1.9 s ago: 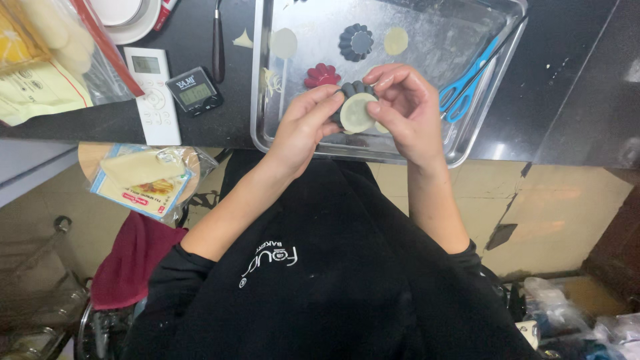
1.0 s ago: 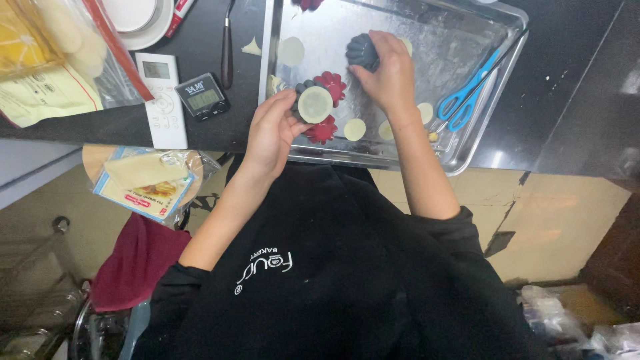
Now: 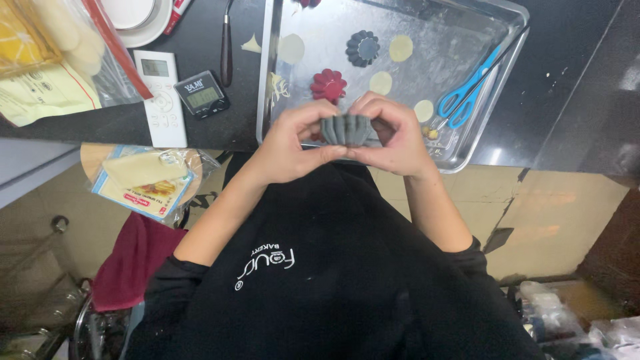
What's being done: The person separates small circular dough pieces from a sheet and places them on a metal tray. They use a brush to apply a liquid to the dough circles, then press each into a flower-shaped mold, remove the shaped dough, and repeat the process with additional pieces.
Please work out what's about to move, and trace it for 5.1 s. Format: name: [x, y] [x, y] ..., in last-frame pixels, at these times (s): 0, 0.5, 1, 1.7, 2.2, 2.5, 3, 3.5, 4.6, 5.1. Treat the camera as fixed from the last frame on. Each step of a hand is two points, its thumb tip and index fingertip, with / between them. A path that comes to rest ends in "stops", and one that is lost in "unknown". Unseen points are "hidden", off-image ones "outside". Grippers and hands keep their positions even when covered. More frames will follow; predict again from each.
dark gray fluted mold: [356, 131] [333, 32] stops
dark gray fluted mold: [362, 48] [362, 50] [363, 77] [336, 88] [361, 88] [365, 91] [372, 99] [370, 99] [317, 83] hidden
dark gray fluted mold: hidden hidden [364, 52] [364, 52] [364, 52] [364, 52] [364, 52] [364, 52] [371, 53] [342, 91]
pale dough circle: [400, 48] [400, 48] [400, 48] [400, 47] [363, 97] [367, 101] [373, 109] [371, 109] [320, 87] hidden
left hand: [344, 150]/[344, 124] [355, 24]/outside [369, 80]/[361, 68] [320, 84]/[328, 84] [336, 84]/[349, 87] [339, 88]/[352, 90] [342, 93]/[356, 97] [341, 93]/[358, 97] [289, 79]/[304, 78] [318, 88]/[331, 81]
right hand: [347, 151]/[356, 123] [349, 70]/[369, 27] [350, 98]/[375, 63] [396, 47]/[400, 45] [378, 90]/[383, 92] [381, 92]/[390, 89] [370, 115]/[395, 81] [387, 113]/[408, 74] [357, 65]/[380, 31] [334, 112]/[358, 69]

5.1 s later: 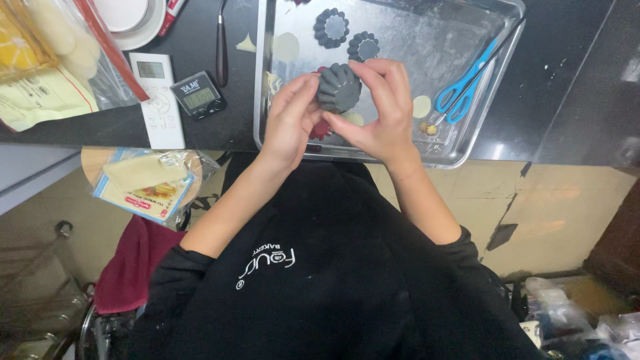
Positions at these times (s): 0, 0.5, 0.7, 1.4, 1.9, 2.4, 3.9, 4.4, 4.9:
dark gray fluted mold: [339, 88] [321, 89] [325, 84] [320, 82] [345, 89] [351, 95] [339, 80] [336, 78] [328, 85]
pale dough circle: [379, 77] [379, 77] [376, 79] [375, 84] [354, 94] [355, 101] [348, 85] [340, 82] [320, 92]
long black-handled brush: [479, 72] [479, 72] [479, 72] [479, 72] [479, 72] [478, 74] [506, 204] [473, 199] [440, 96]
left hand: [314, 86]/[327, 79] [326, 107]/[318, 90] [328, 99]/[322, 85] [300, 73]/[310, 74] [332, 92]/[341, 86] [352, 105]/[354, 91] [305, 67]/[332, 71] [302, 68]/[321, 68] [329, 97]/[328, 79]
right hand: [331, 110]/[354, 66] [390, 83]/[396, 70] [378, 85]/[387, 73] [378, 79]/[383, 77] [360, 116]/[356, 108] [464, 83]/[473, 89] [437, 155]/[442, 145] [420, 160]/[424, 151] [398, 79]/[387, 73]

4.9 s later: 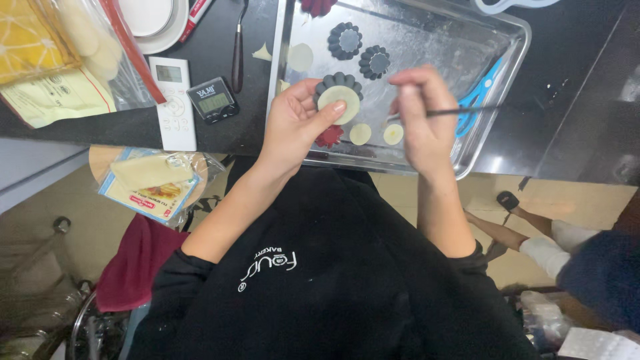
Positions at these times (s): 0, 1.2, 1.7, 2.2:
long black-handled brush: [450, 112] [436, 66] [427, 67] [435, 79]
right hand: [409, 93]/[397, 87] [361, 96]/[366, 93] [362, 95]/[366, 95] [360, 106]/[370, 103]

